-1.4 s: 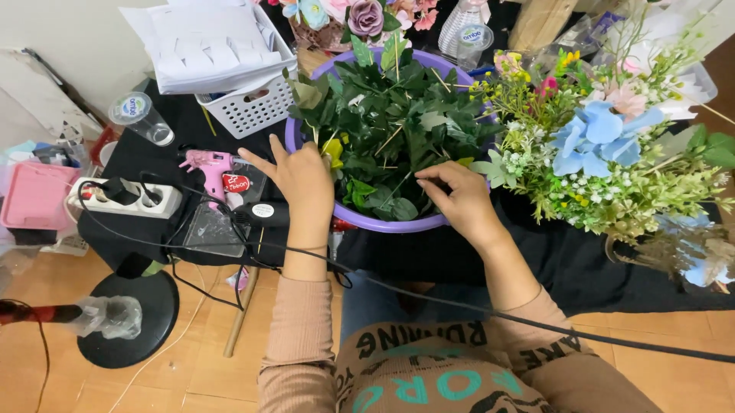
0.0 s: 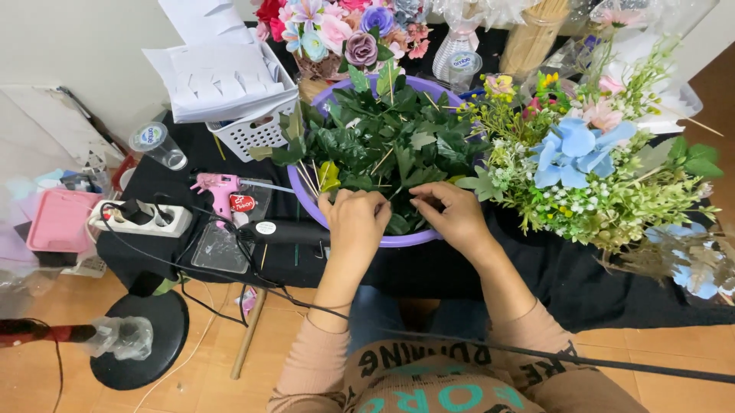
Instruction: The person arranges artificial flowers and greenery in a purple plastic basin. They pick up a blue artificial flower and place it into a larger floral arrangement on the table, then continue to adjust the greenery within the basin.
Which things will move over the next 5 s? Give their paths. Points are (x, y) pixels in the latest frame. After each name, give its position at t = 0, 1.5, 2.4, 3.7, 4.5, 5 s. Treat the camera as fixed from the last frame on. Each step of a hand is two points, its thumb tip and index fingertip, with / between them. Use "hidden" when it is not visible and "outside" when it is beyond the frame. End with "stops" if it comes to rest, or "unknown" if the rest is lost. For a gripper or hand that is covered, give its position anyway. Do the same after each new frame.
large lobed green leaf sprig: hidden (433, 148) (280, 127) (307, 140) stops
oval-leaved rose sprig: hidden hidden hidden (400, 219) (386, 214) (385, 166)
left hand: (387, 208)/(383, 207) (310, 175)/(295, 170) (296, 165)/(288, 156) (385, 228)/(387, 215) (369, 187)/(374, 190) (395, 191)/(390, 173)
right hand: (416, 199)/(411, 190) (409, 164)/(408, 162) (414, 189)/(411, 177) (426, 199)/(420, 192) (412, 203)/(404, 186) (405, 191)/(397, 184)

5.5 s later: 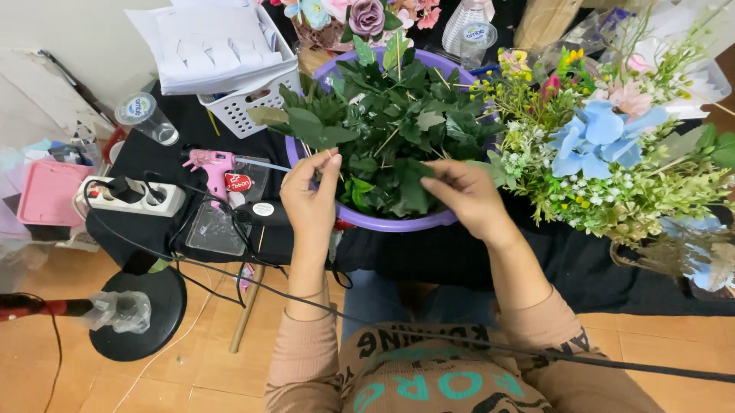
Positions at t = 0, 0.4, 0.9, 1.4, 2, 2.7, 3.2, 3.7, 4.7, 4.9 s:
purple plastic basin of leaves: (389, 140) (389, 140) (389, 140) (389, 140) (389, 140) (389, 140) (389, 140) (396, 137) (451, 169) (451, 169)
blue flower arrangement in black pot: (603, 155) (603, 155) (603, 155) (603, 155) (603, 155) (603, 155) (599, 150) (603, 144) (628, 49) (551, 61)
oval-leaved rose sprig: (318, 128) (337, 129) (406, 170) (306, 115) (316, 117) (308, 124) stops
small dark green leaf sprig: (411, 186) (454, 139) (440, 153) hidden hidden hidden hidden hidden hidden hidden
left hand: (338, 158)/(337, 155) (351, 164)/(349, 156) (419, 193)/(419, 182) (310, 146)/(311, 137) (319, 153)/(306, 150) (328, 173)/(279, 156) (424, 218)/(425, 210) (408, 217)/(423, 212) (501, 255)/(450, 186) (480, 205)/(403, 137)
right hand: (428, 181)/(421, 167) (459, 160)/(449, 151) (447, 173)/(434, 159) (449, 173)/(437, 158) (442, 177)/(432, 164) (529, 238)/(531, 233) (542, 238)/(583, 222) (547, 215)/(595, 196) (594, 149)/(669, 98) (520, 162)/(547, 115)

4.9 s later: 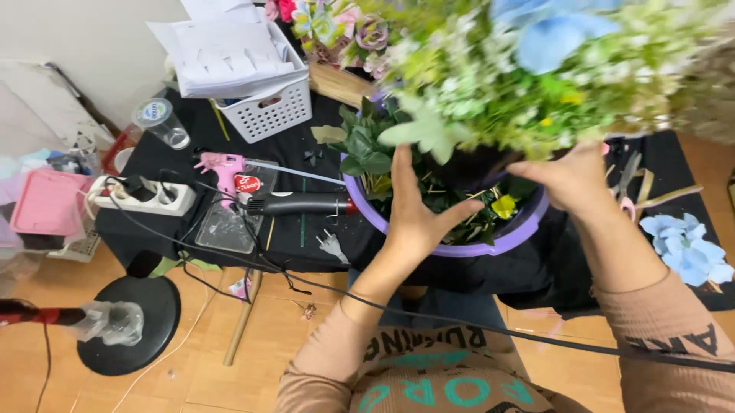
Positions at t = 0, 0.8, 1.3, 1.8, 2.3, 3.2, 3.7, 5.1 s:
blue flower arrangement in black pot: (534, 75) (396, 54) outside outside outside outside outside outside
left hand: (475, 201)/(404, 141) (417, 161)/(346, 133) (386, 146)/(357, 108) (393, 164)/(382, 120) (381, 133)/(379, 123) (383, 136)/(372, 130) (383, 139)/(377, 137) (426, 183)/(404, 132)
right hand: (510, 164)/(532, 123) (446, 139)/(462, 112) outside unknown

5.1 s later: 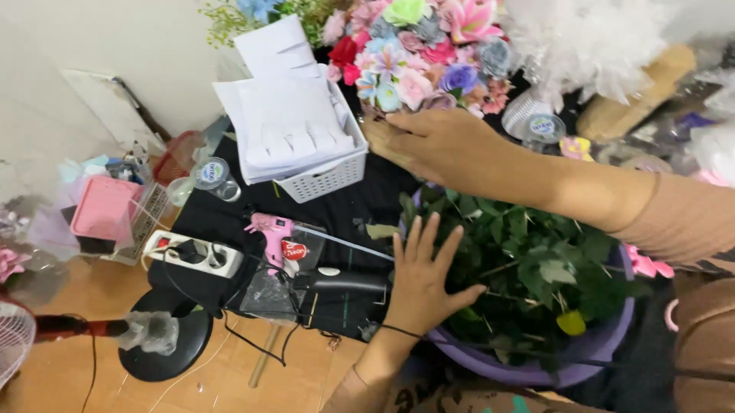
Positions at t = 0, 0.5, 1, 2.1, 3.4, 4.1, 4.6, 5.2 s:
broad veined green leaf sprig: hidden hidden hidden (451, 272) (392, 304) (418, 269) hidden hidden
bright lime green leaf sprig: hidden hidden hidden (448, 309) (448, 309) (448, 309) (448, 309) (470, 279)
left hand: (481, 286)/(462, 230) (491, 327)/(496, 321) (495, 277)/(494, 273) (458, 304)/(457, 300) (423, 304)/(425, 296) (417, 281)/(418, 279) (433, 289)/(447, 271) (433, 311)/(408, 285)
right hand: (414, 160)/(391, 139) (693, 352)/(697, 329) (585, 339)/(581, 332) (673, 302)/(687, 292) (652, 275)/(672, 257) (542, 345)/(544, 318) (505, 338)/(492, 329) (491, 291)/(488, 287)

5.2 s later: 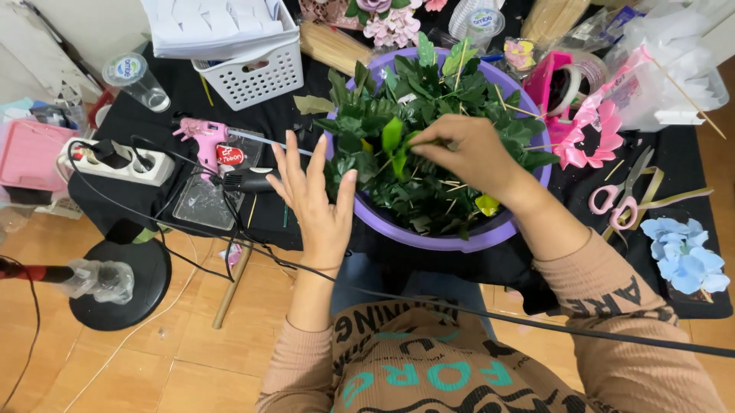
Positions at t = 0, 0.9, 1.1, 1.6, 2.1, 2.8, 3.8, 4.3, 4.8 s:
bright lime green leaf sprig: (396, 143) (364, 185) (365, 175) (380, 162) (359, 160) stops
olive green lobed leaf: hidden hidden hidden hidden (527, 156) (376, 202) hidden hidden hidden
glossy dark green leaf sprig: hidden hidden hidden (514, 157) (514, 157) (514, 157) (518, 161) (524, 148) (537, 145)
yellow-green leaf: (487, 204) (487, 204) (487, 204) (487, 204) (487, 204) (487, 204) (487, 204) (487, 204) (502, 149)
left hand: (356, 172)/(327, 140) (371, 200)/(345, 169) (365, 193)/(366, 174) (363, 196)/(388, 188) (347, 210)/(356, 201) (381, 219)/(356, 185) (407, 221)/(410, 216) (372, 208)/(381, 198) (391, 215)/(387, 210)
right hand: (415, 151)/(411, 146) (378, 177)/(373, 178) (386, 173)/(372, 163) (477, 219)/(464, 214) (537, 186)/(546, 180) (388, 227)/(382, 213) (494, 188)/(494, 167) (517, 185)/(515, 173) (507, 179)/(511, 180)

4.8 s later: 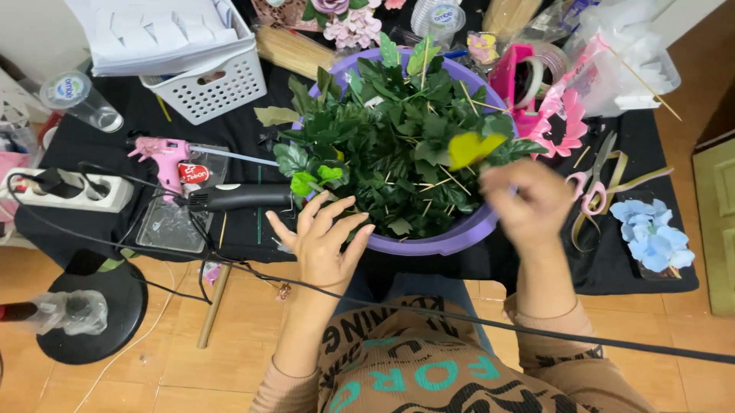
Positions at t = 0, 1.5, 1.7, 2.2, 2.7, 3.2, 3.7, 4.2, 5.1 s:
yellow-green leaf: (473, 149) (353, 210) (347, 205) (356, 205) (356, 205) (356, 205) (356, 205) hidden hidden
dark green maple-shaped leaf sprig: (436, 140) (436, 140) (436, 140) (440, 139) (496, 159) (450, 226) (443, 198) (358, 211) (360, 196)
left hand: (368, 224)/(364, 218) (346, 222)/(350, 208) (360, 222)/(355, 219) (385, 225)/(384, 225) (432, 224)/(429, 210) (426, 214)/(433, 215) (361, 214)/(356, 210) (329, 224)/(344, 212) (417, 250)/(387, 219)
right hand: (481, 178)/(485, 179) (364, 216)/(364, 217) (374, 218)/(359, 207) (464, 171)/(463, 160) (469, 195)/(474, 186) (472, 218)/(457, 188) (442, 203)/(440, 163) (367, 227)/(356, 193) (460, 193)/(459, 181)

